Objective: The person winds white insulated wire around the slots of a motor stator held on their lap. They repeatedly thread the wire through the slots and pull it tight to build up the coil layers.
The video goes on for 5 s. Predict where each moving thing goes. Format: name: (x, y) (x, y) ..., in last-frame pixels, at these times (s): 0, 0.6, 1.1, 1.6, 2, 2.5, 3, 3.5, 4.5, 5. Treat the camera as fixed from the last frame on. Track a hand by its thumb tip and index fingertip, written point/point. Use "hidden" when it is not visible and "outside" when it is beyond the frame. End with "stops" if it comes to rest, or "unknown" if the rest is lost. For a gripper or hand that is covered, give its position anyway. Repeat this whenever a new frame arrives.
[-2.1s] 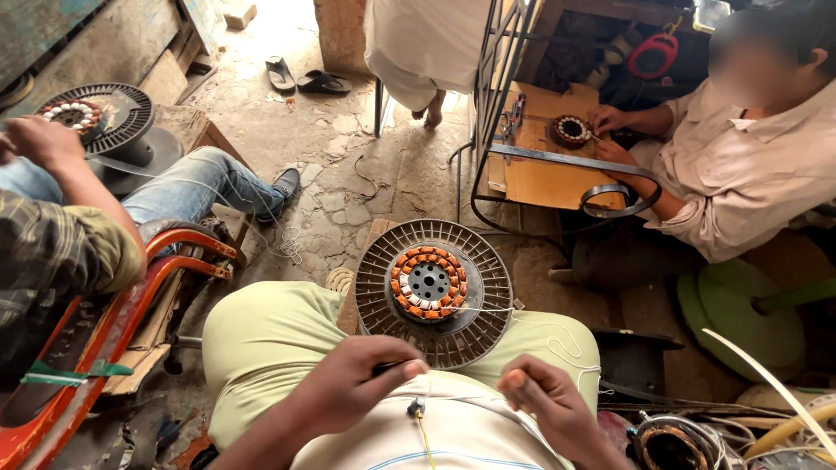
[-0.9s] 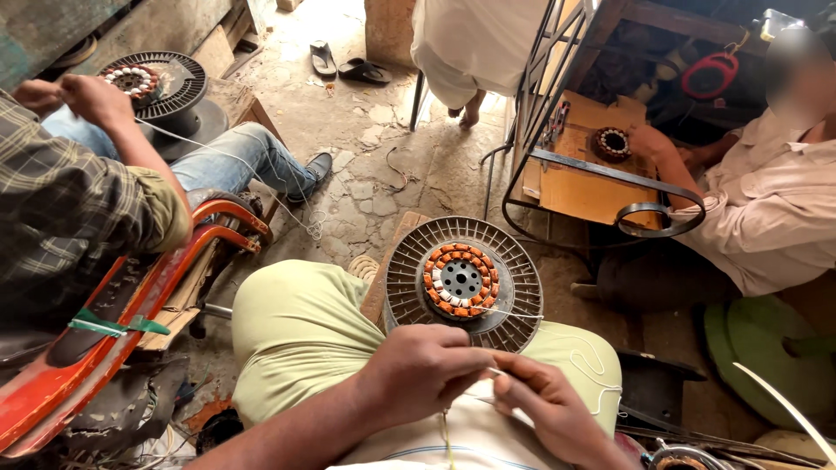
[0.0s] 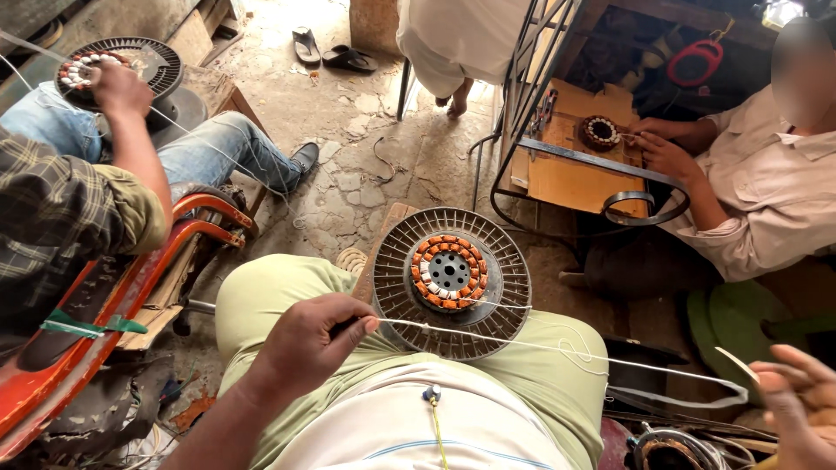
white insulated wire: (549, 349) (487, 363) (489, 349) (478, 356) (477, 356) (477, 352) (475, 354) (527, 341) (491, 325) (483, 326)
left hand: (374, 326)/(372, 322) (477, 355)/(470, 352) (456, 346)/(452, 345) (460, 353)/(458, 356) (464, 363)/(463, 366) (453, 354)/(458, 345) (450, 353)/(454, 341) (467, 326)/(478, 300) (454, 337)/(457, 330) (454, 336)/(453, 330)
right hand: (759, 373)/(772, 360) (475, 379)/(475, 338) (504, 360)/(505, 352) (483, 371)/(486, 350) (482, 374)/(481, 361) (493, 365)/(497, 355) (493, 368)/(497, 359) (540, 373)/(549, 365) (524, 295)/(530, 291) (488, 267)/(493, 268)

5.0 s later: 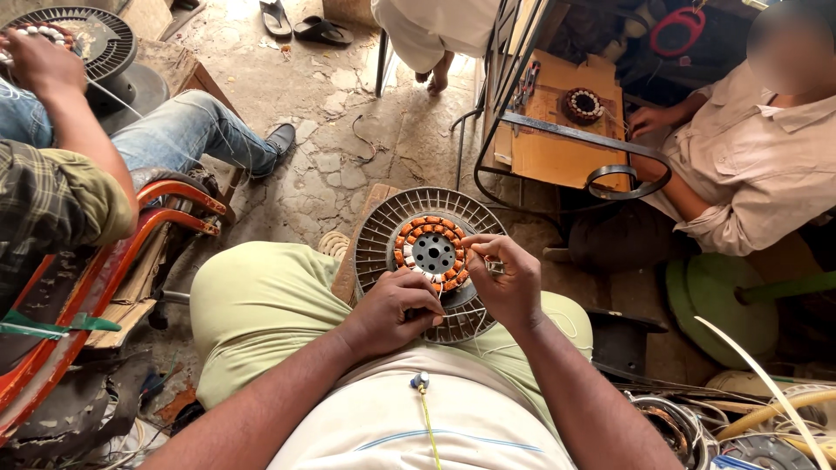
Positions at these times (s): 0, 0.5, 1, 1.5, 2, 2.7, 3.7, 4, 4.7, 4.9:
white insulated wire: (468, 312) (469, 312) (471, 306) (470, 303) (469, 305) (447, 302) (469, 280) (463, 280) (542, 282) (597, 259)
left hand: (439, 324)/(438, 317) (440, 322)/(436, 315) (434, 308)/(432, 305) (431, 309)/(431, 305) (432, 309)/(430, 306) (436, 308)/(436, 305) (444, 280)/(447, 268) (444, 277)/(442, 269) (438, 271)/(433, 266) (438, 271)/(432, 265)
right hand: (472, 252)/(476, 254) (465, 247)/(469, 243) (454, 237)/(460, 230) (447, 238)/(450, 228) (439, 251)/(443, 243) (450, 327)/(452, 301) (471, 252)/(472, 243) (463, 251)/(464, 241) (623, 298)/(613, 293) (742, 214)/(763, 197)

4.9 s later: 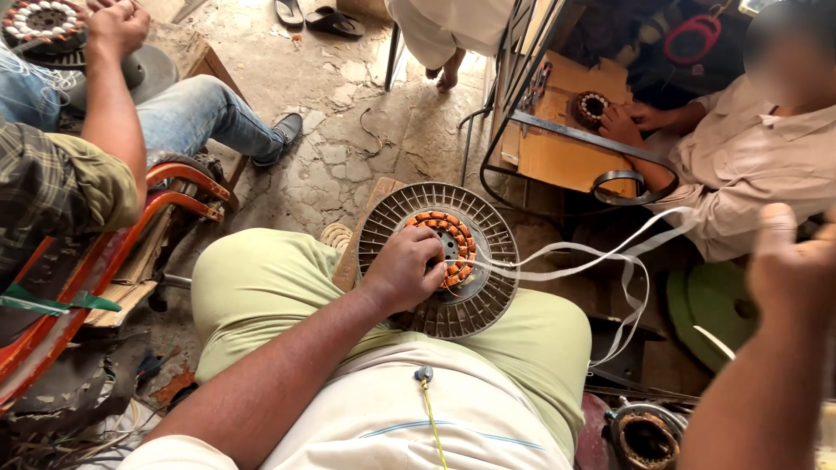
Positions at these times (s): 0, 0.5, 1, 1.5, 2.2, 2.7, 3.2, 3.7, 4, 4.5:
white insulated wire: (601, 258) (472, 273) (482, 279) (528, 334) (449, 362) (449, 276) (406, 315) (476, 317) (489, 323) (465, 310)
left hand: (442, 266)/(435, 260) (444, 265)/(437, 259) (443, 264)/(436, 258) (445, 263)/(443, 252) (319, 373)/(334, 369) (432, 381)/(453, 321) (151, 284)/(175, 283) (171, 354)/(185, 362) (212, 311)/(200, 293) (482, 333)/(468, 344)
right hand: (749, 217)/(771, 201) (456, 312)/(458, 286) (499, 354)/(502, 357) (787, 459)/(774, 453) (790, 379)/(768, 376) (510, 362)/(508, 344) (415, 372)/(415, 366) (484, 380)/(499, 367) (519, 383)/(521, 377) (464, 414)/(456, 387)

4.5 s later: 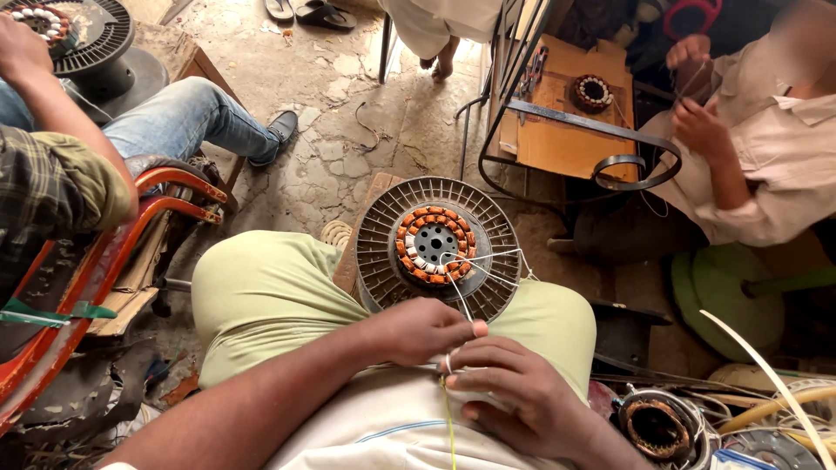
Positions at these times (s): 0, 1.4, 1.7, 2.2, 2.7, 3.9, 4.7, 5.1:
white insulated wire: (465, 308) (523, 340) (524, 334) (463, 318) (458, 309) (467, 288) (476, 291) (556, 332)
left hand: (483, 331)/(470, 342) (268, 277)/(283, 289) (316, 281)/(312, 275) (357, 287)/(358, 278) (455, 335)/(477, 306) (481, 356)/(487, 342) (489, 355)/(504, 334) (437, 345)/(444, 320)
right hand: (466, 415)/(458, 388) (811, 384)/(802, 383) (728, 378)/(740, 373) (543, 327)/(545, 300) (472, 336)/(470, 325) (511, 354)/(501, 359) (506, 385)/(488, 363) (757, 355)/(728, 361)

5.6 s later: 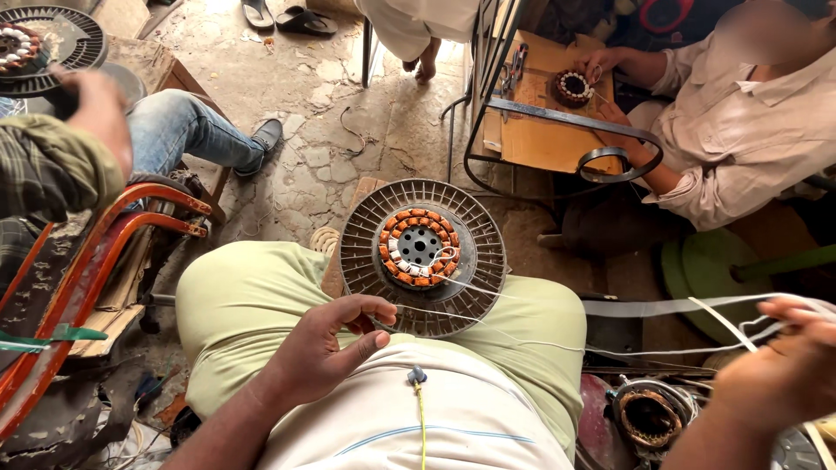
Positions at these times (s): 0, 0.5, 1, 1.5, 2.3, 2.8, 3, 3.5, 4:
white insulated wire: (549, 337) (467, 319) (467, 306) (451, 291) (495, 321) (448, 286) (445, 290) (435, 304) (430, 301)
left hand: (386, 340)/(391, 314) (388, 298)/(387, 279) (411, 276)/(426, 267) (411, 275)/(425, 261) (424, 264)/(423, 258) (422, 292)/(427, 267) (425, 294)/(427, 264) (424, 296)/(427, 265) (424, 295)/(429, 272)
right hand: (821, 333)/(784, 329) (600, 296)/(629, 271) (476, 309)/(480, 278) (457, 304)/(457, 294) (576, 333)/(593, 310) (451, 303)/(455, 281) (452, 306)/(452, 292) (446, 325)/(440, 317) (441, 312)/(429, 314)

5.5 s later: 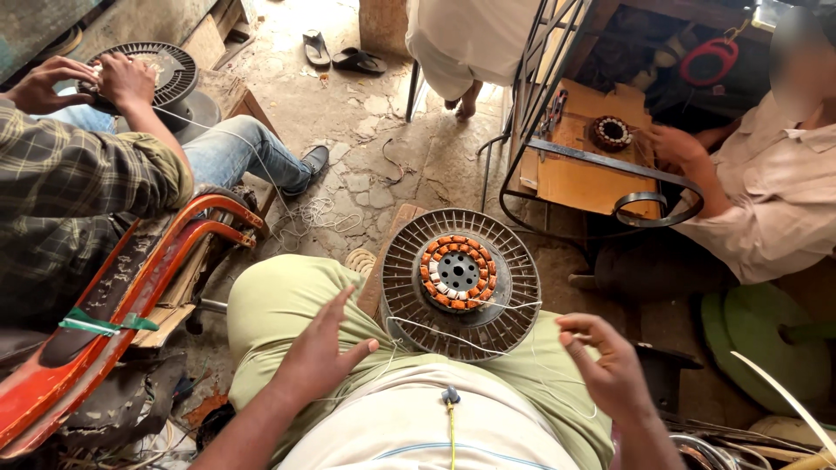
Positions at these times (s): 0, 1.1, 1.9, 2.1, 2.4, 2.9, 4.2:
white insulated wire: (490, 347) (494, 366) (534, 338) (535, 340) (505, 360) (514, 349) (502, 334)
left hand: (377, 344)/(348, 280) (474, 364)/(475, 357) (459, 357)/(456, 351) (483, 369)/(481, 359) (438, 357)/(435, 353) (411, 337)/(409, 331) (473, 359)/(485, 351)
right hand: (563, 337)/(558, 324) (485, 372)/(478, 363) (577, 350)/(573, 320) (493, 387)/(481, 357) (548, 376)/(533, 373) (597, 371)/(582, 363) (496, 364)/(496, 349)

